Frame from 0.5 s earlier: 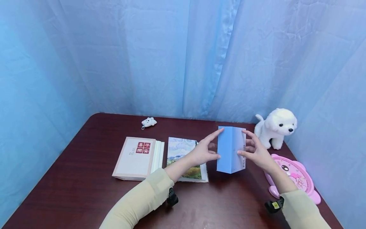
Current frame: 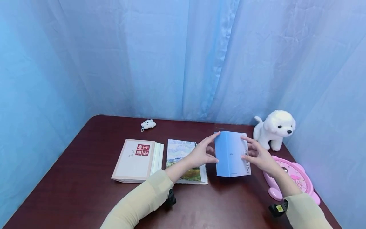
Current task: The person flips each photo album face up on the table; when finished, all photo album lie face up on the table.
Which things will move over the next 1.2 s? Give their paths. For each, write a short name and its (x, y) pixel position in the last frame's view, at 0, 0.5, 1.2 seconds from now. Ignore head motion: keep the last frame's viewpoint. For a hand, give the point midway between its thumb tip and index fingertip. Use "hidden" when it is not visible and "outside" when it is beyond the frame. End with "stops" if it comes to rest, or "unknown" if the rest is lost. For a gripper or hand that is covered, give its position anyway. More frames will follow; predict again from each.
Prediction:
blue Polaroid photo album: (232, 154) (233, 159) (232, 162)
left hand: (222, 146) (219, 152) (215, 157)
right hand: (243, 147) (243, 151) (240, 156)

